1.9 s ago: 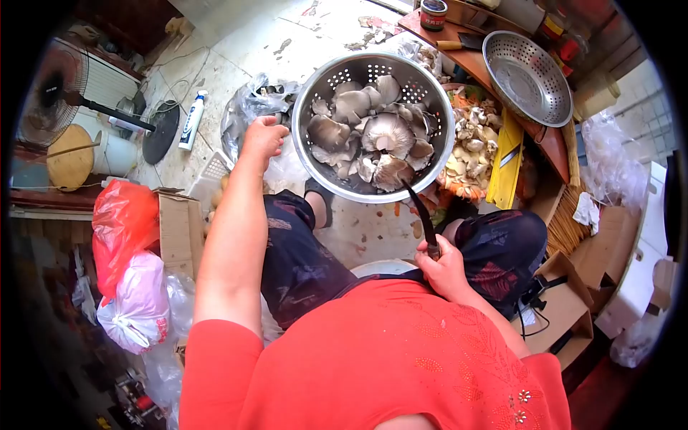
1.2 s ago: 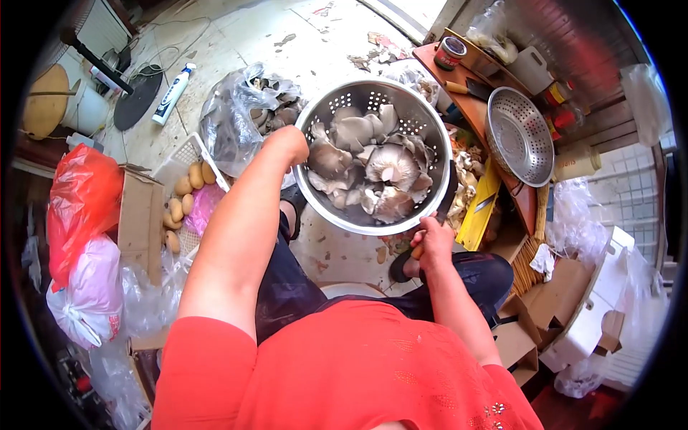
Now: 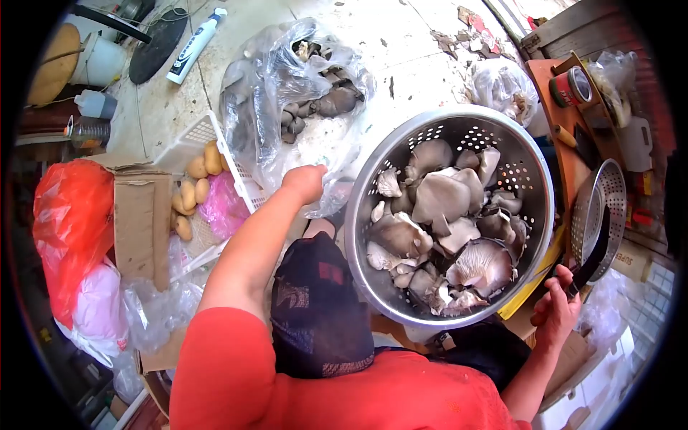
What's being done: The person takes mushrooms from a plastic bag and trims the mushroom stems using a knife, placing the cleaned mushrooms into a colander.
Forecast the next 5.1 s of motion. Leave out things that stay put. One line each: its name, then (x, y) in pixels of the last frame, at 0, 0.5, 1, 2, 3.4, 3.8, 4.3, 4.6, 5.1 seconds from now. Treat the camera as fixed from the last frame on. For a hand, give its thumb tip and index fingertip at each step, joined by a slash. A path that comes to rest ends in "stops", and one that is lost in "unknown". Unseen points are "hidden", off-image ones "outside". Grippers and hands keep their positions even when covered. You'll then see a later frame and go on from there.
curved knife with wooden handle: (591, 259) (581, 284) (563, 295) (545, 275) (550, 292) (546, 291) (538, 282) (533, 285) (530, 294)
clear plastic bag of mushrooms: (298, 107) (265, 118) (266, 187) (305, 127) (228, 175) (190, 193) (204, 198) (216, 214) (224, 231)
left hand: (315, 183)/(320, 168) (287, 175)/(293, 169) (272, 258)/(275, 251) (297, 118)/(272, 93) (97, 124)/(123, 110) (69, 168)/(85, 160) (107, 194)/(115, 192) (159, 236)/(162, 227) (252, 296)/(253, 285)
right hand: (557, 281)/(561, 269) (540, 304)/(546, 288) (529, 314)/(533, 299) (516, 296)/(522, 284) (515, 308)/(521, 295) (512, 310)/(517, 297) (505, 307)/(511, 295) (502, 307)/(507, 295) (500, 315)/(506, 305)

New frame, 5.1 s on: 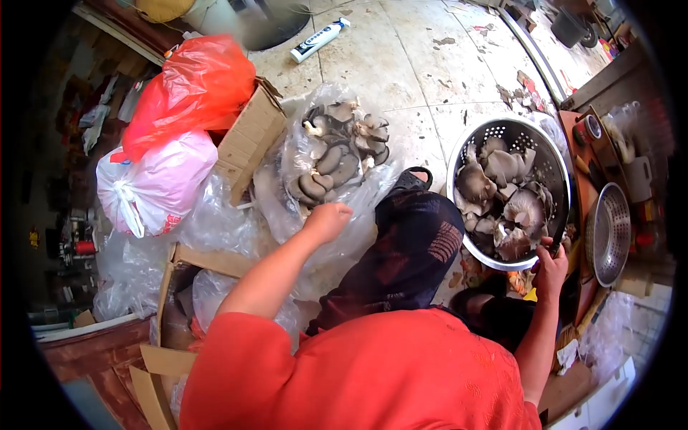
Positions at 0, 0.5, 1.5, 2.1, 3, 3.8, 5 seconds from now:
curved knife with wooden handle: (559, 228) (557, 230) (565, 210) (569, 214) (542, 262) (547, 234) (542, 231)
clear plastic bag of mushrooms: (331, 167) (323, 168) (331, 148) stops
large oyster mushroom cluster: (369, 138) (369, 138) (427, 113) (432, 111) (629, 246) (636, 231) (623, 220)
left hand: (347, 215)/(347, 210) (351, 223)/(350, 223) (402, 131)/(391, 128) (399, 149)/(387, 142) (536, 197)/(538, 183) (550, 201)/(548, 191) (549, 185)/(547, 173)
right hand: (540, 246)/(543, 241) (537, 249)/(540, 243) (542, 227)/(547, 220) (545, 229)/(550, 221) (532, 272)/(538, 261) (536, 260)/(541, 256) (531, 254)/(533, 253)

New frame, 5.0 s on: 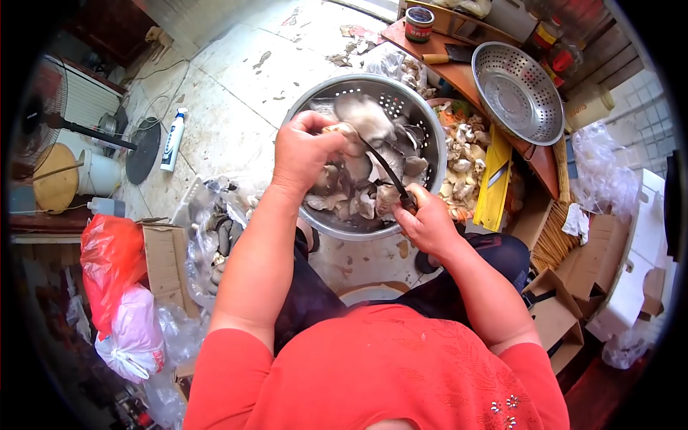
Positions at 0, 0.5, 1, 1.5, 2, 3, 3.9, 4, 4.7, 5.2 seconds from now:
curved knife with wooden handle: (391, 175) (442, 114) (433, 82) (392, 125) (381, 133) (392, 148) (445, 107) (443, 106) (413, 108) (374, 155)
large oyster mushroom cluster: (350, 129) (370, 128) (354, 130) (326, 99) (341, 106) (359, 115) (390, 128) (386, 131) (331, 105) (331, 100)
left hand: (343, 137)/(335, 127) (363, 145)/(354, 134) (348, 146)/(346, 134) (323, 117)/(311, 109) (333, 124)/(325, 110) (346, 128)/(338, 116) (379, 152)/(372, 131) (378, 155)/(371, 135) (320, 114)/(315, 96) (319, 113)/(310, 101)
right hand: (393, 208)/(401, 201) (417, 152)/(420, 143) (409, 123)/(414, 117) (389, 153)/(395, 146) (386, 171)/(391, 164) (400, 177)/(399, 167) (426, 131)/(426, 128) (421, 133)/(423, 132) (402, 141)/(408, 137) (379, 178)/(387, 166)

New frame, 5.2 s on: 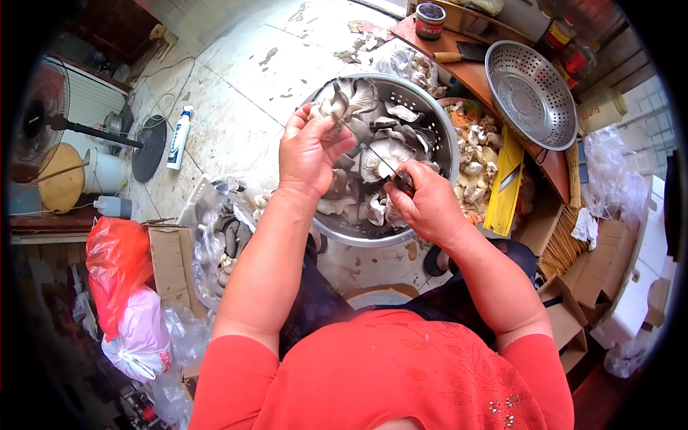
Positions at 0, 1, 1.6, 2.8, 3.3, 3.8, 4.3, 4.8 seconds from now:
curved knife with wooden handle: (385, 163) (383, 149) (378, 152) (386, 147) (392, 145) (396, 148) (396, 157) (396, 168)
large oyster mushroom cluster: (340, 104) (347, 115) (356, 130) (347, 120) (356, 123) (362, 136) (363, 137) (358, 136)
left hand: (327, 119)/(317, 105) (341, 126)/(328, 115) (365, 146)/(357, 139) (342, 136)/(338, 122) (349, 143)/(350, 123) (353, 151)/(361, 141) (362, 149)/(362, 133) (362, 151)/(363, 132)
right hand: (390, 187)/(399, 174) (390, 186)/(396, 175) (385, 184)/(396, 177) (387, 187)/(392, 179) (389, 185)/(389, 181) (396, 186)/(402, 195) (395, 189)/(404, 202) (391, 192)/(401, 207)

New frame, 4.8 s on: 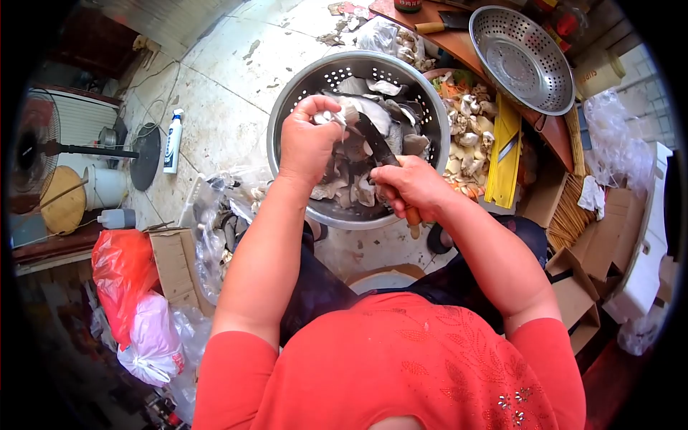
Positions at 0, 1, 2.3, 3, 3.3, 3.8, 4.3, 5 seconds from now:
curved knife with wooden handle: (378, 145) (354, 164) (354, 145) (311, 163) (317, 157) (324, 141) (320, 174) (382, 161)
large oyster mushroom cluster: (337, 116) (314, 131) hidden (284, 57) stops
small gray oyster mushroom cluster: hidden hidden hidden (260, 192) (269, 191) (271, 192) (249, 181) (340, 131)
left hand: (341, 131)/(338, 111) (316, 148)/(315, 128) (229, 100)/(233, 102) (249, 192)/(245, 188) (256, 187)/(251, 188) (260, 190)/(252, 189) (248, 186)/(240, 184) (329, 153)/(318, 131)
right hand: (376, 170)/(388, 186) (353, 184)/(363, 194) (356, 185)/(363, 187) (315, 201)/(322, 197) (315, 197)/(321, 190) (314, 180)/(322, 175) (325, 214)/(330, 205) (391, 209)/(398, 197)

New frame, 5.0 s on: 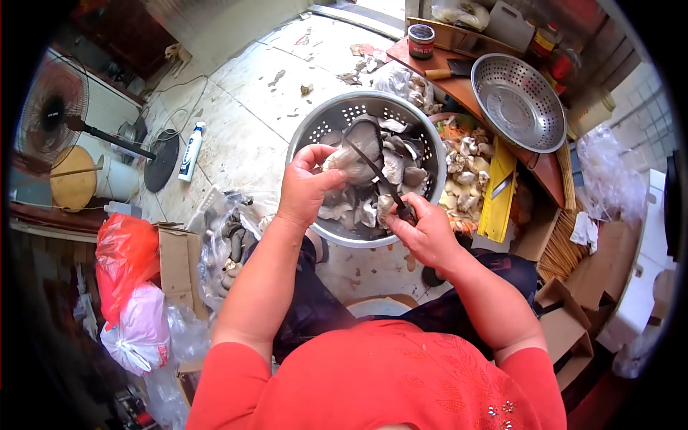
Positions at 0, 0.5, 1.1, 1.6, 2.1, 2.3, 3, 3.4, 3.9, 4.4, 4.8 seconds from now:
curved knife with wooden handle: (384, 181) (374, 173) (372, 170) (375, 160) (377, 156) (378, 159) (384, 177) (381, 185) (465, 139) (534, 131) (501, 131)
small gray oyster mushroom cluster: (353, 154) (353, 149) (336, 143) (332, 140) (347, 147) (356, 153) (350, 162) (318, 143) (392, 219) hidden hidden
left hand: (342, 170)/(335, 152) (346, 167)/(339, 150) (338, 153)/(329, 139) (329, 141)/(327, 134) (345, 147)/(341, 140) (359, 156)/(349, 146) (348, 167)/(350, 152) (323, 148)/(320, 134) (392, 228)/(395, 212) (405, 199)/(415, 172) (362, 177)/(384, 167)
right hand: (389, 221)/(395, 213) (382, 207)/(391, 201) (377, 196)/(387, 194) (374, 193)/(381, 194) (372, 191)/(376, 194) (371, 189)/(378, 196) (391, 205)/(400, 213) (397, 215)/(401, 218) (452, 167)/(453, 172) (512, 153)/(508, 155) (480, 159)/(478, 161)

